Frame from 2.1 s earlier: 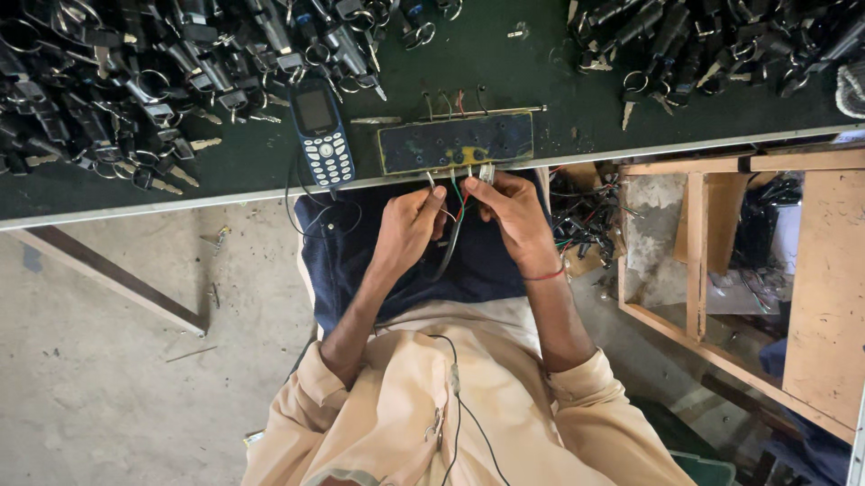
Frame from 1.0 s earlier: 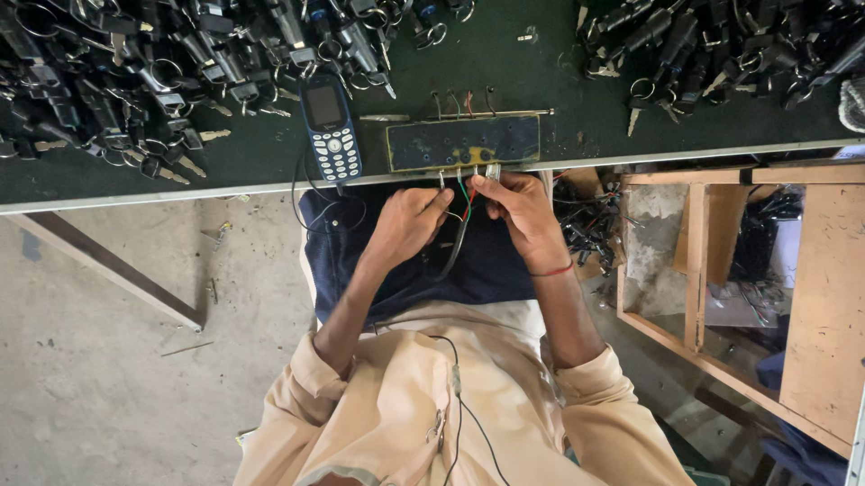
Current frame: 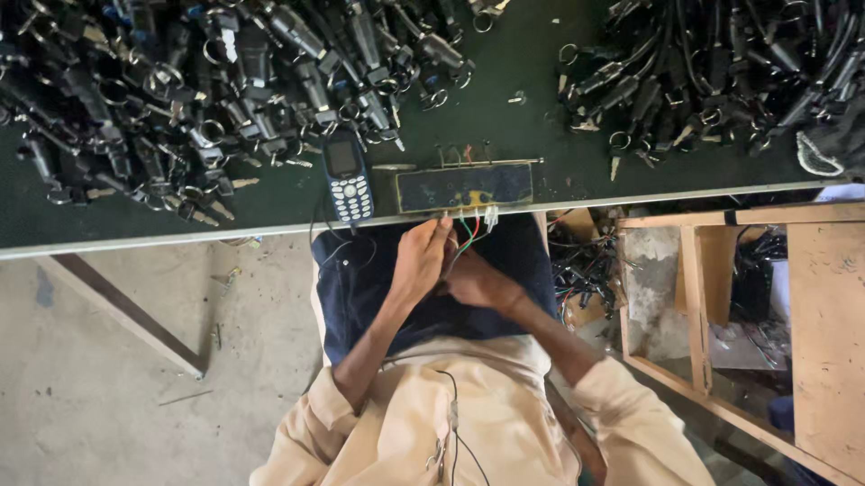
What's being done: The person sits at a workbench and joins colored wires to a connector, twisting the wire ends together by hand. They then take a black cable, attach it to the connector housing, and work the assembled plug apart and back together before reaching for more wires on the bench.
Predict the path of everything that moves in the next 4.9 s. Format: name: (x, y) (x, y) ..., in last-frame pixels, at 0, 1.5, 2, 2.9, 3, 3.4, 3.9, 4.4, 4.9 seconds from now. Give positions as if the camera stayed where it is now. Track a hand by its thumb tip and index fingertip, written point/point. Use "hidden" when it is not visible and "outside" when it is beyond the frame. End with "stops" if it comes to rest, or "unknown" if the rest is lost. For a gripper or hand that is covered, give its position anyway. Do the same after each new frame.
black ignition switch with cable: (446, 274) (517, 312) (505, 302) (513, 308) (514, 309) (512, 312) (508, 298) (502, 295) (501, 299)
pair of keys on a ring: hidden (521, 338) (506, 343) (527, 358) (527, 360) (524, 361) (524, 316) (519, 309) (521, 317)
left hand: (446, 218)/(447, 245) (513, 302)/(519, 297) (500, 287)/(513, 285) (502, 289)/(504, 286) (505, 287)/(509, 285) (502, 295)/(498, 289) (519, 307)/(522, 277) (511, 309)/(510, 288) (510, 312)/(506, 283)
right hand: (440, 283)/(428, 262) (534, 324)/(513, 301) (526, 318)/(493, 315) (547, 321)/(498, 324) (551, 321)/(500, 325) (548, 319)/(496, 324) (528, 335)/(515, 297) (514, 321)/(511, 300) (507, 330)/(504, 320)

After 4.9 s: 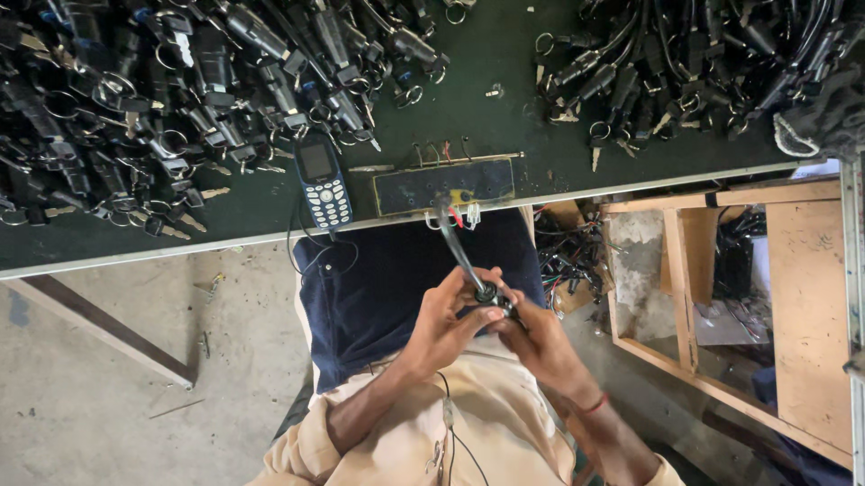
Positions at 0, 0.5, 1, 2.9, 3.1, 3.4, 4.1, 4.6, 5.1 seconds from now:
black ignition switch with cable: (489, 294) (477, 283) (485, 289) hidden hidden outside stops
pair of keys on a ring: (511, 312) (668, 287) (597, 285) hidden hidden hidden (464, 3) stops
left hand: (499, 309)/(493, 280) (478, 290)/(479, 262) (480, 300)/(477, 265) (493, 330)/(499, 319) (481, 336)/(490, 318) (472, 326)/(479, 305) (240, 199)/(235, 186) (231, 215)/(229, 202) (217, 216)/(227, 210)
right hand: (497, 325)/(494, 316) (628, 300)/(635, 289) (574, 278)/(591, 259) unknown

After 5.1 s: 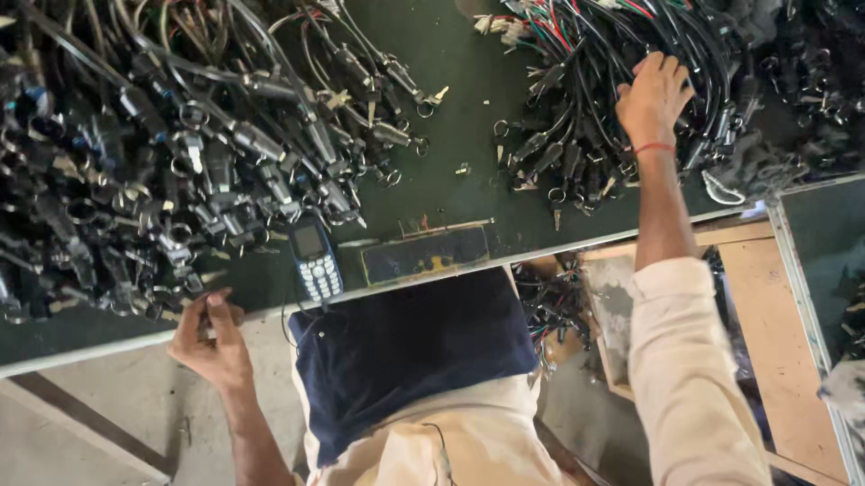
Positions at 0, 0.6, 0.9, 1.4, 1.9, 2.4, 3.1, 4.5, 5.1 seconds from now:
black ignition switch with cable: hidden (616, 181) (459, 303) (473, 321) (466, 318) (472, 339) (439, 302) (458, 350) (449, 352)
pair of keys on a ring: hidden hidden hidden (472, 354) (476, 350) (488, 364) (592, 325) hidden hidden
left hand: (214, 297)/(223, 290) (449, 331)/(431, 287) (465, 311)/(457, 278) (470, 317)/(484, 300) (466, 327)/(476, 314) (473, 350)/(485, 333) (417, 319)/(417, 285) (460, 368)/(466, 327) (447, 367)/(450, 339)
right hand: (621, 88)/(643, 64) (689, 88)/(660, 88) (494, 304)/(482, 275) (469, 357)/(461, 340) (461, 349)/(455, 338) (478, 372)/(469, 354) (578, 336)/(582, 302) (472, 343)/(448, 327) (568, 241)/(534, 233)

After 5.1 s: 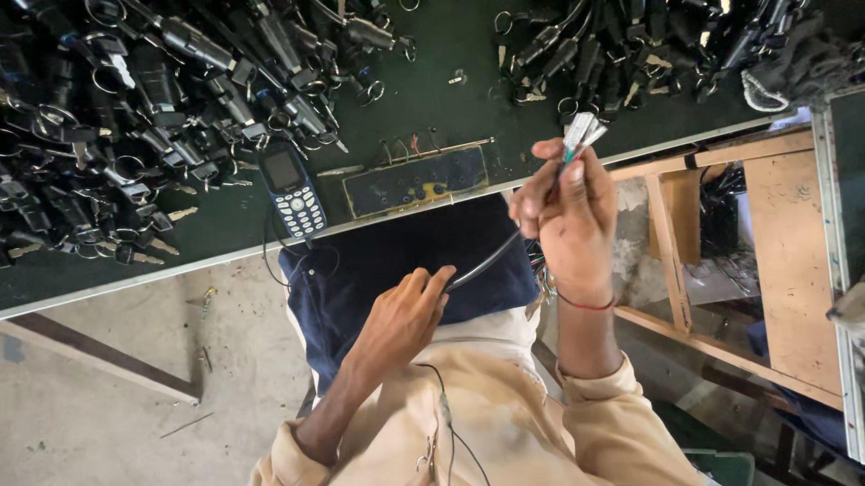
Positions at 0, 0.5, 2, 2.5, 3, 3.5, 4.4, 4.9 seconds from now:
black ignition switch with cable: (446, 288) hidden (427, 106) stops
black ignition switch with cable: hidden hidden (454, 249) (440, 296) (476, 277) (472, 265) (423, 268) (478, 216)
pair of keys on a ring: hidden hidden hidden hidden hidden hidden (504, 284) (576, 236)
left hand: (446, 301)/(448, 273) (449, 190)/(424, 132) (459, 229)/(452, 193) (416, 221)/(454, 208) (471, 262)/(486, 242) (487, 280)/(488, 265) (436, 280)/(443, 256) (440, 215)/(476, 194)
right hand: (581, 162)/(541, 154) (595, 160)/(567, 132) (453, 253)/(458, 230) (456, 304)/(448, 292) (470, 292)/(462, 293) (475, 291)/(467, 286) (494, 283)/(493, 270) (589, 264)/(566, 256)

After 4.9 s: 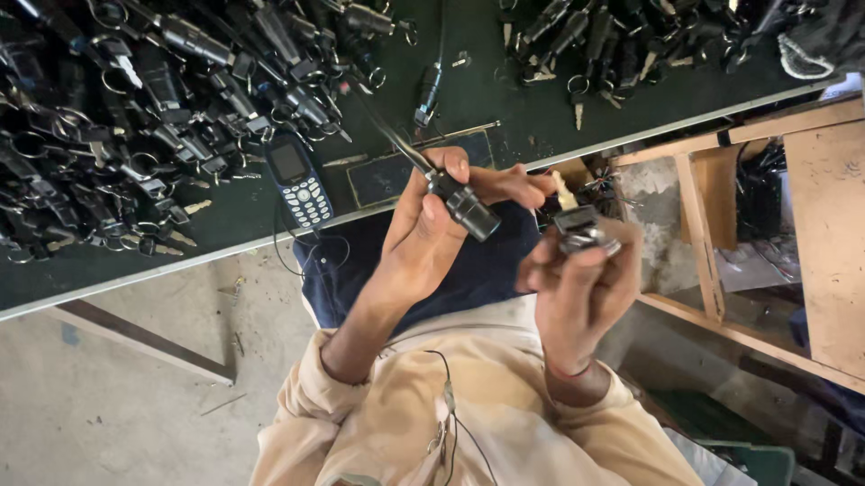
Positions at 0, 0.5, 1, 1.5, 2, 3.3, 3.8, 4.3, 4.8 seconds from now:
black ignition switch with cable: (464, 205) (468, 200) (500, 234) (408, 67) (395, 67) stops
pair of keys on a ring: (576, 223) (527, 246) (498, 269) (405, 95) (384, 96) stops
black ignition switch with cable: hidden hidden hidden hidden hidden (458, 278) (455, 283) (495, 264) (509, 243)
left hand: (431, 204)/(471, 182) (447, 211)/(477, 188) (508, 237)/(520, 229) (414, 129)/(399, 95) (461, 260)/(472, 251) (415, 195)/(443, 177) (407, 193)/(440, 216) (490, 259)/(508, 225) (510, 254)/(519, 226)
right hand: (594, 251)/(573, 243) (534, 256)/(543, 262) (516, 262)/(487, 270) (545, 227)/(522, 244) outside (480, 282)/(468, 270) (478, 287)/(465, 272) (498, 291)/(490, 306) (508, 272)/(501, 275)

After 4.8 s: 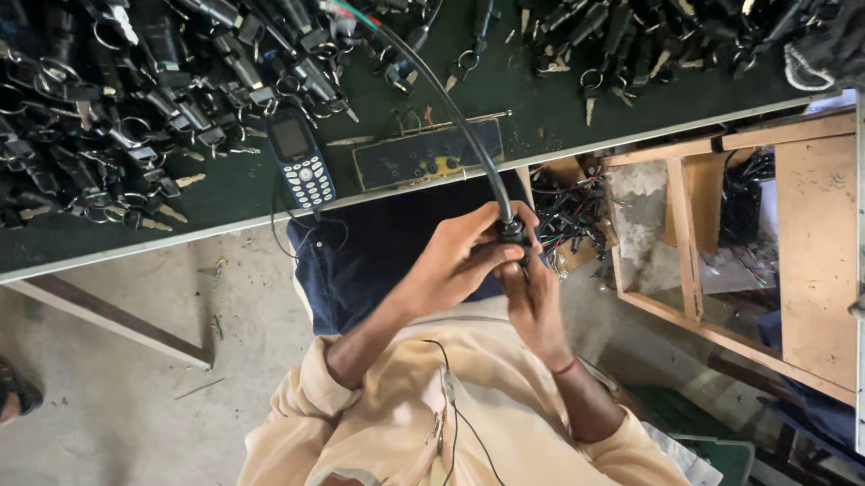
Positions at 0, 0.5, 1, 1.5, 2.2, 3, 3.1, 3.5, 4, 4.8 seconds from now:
black ignition switch with cable: (512, 235) (509, 213) (493, 198) (522, 232) (512, 219) (436, 41) stops
pair of keys on a ring: hidden (632, 246) (597, 250) (583, 272) (498, 248) (414, 85) stops
black ignition switch with cable: hidden hidden hidden hidden hidden hidden hidden (505, 187) (448, 268) (473, 245)
left hand: (515, 246)/(525, 219) (497, 223)/(507, 196) (478, 209)/(492, 182) (516, 234)/(524, 211) (520, 202)/(533, 181) (452, 247)/(465, 243) (450, 246)/(463, 242) (473, 220)/(474, 186) (439, 204)/(463, 206) (479, 252)/(495, 233)
right hand: (507, 264)/(498, 267) (616, 233)/(620, 219) (586, 232)/(580, 227) (576, 251)/(580, 239) (520, 244)/(486, 248) unknown

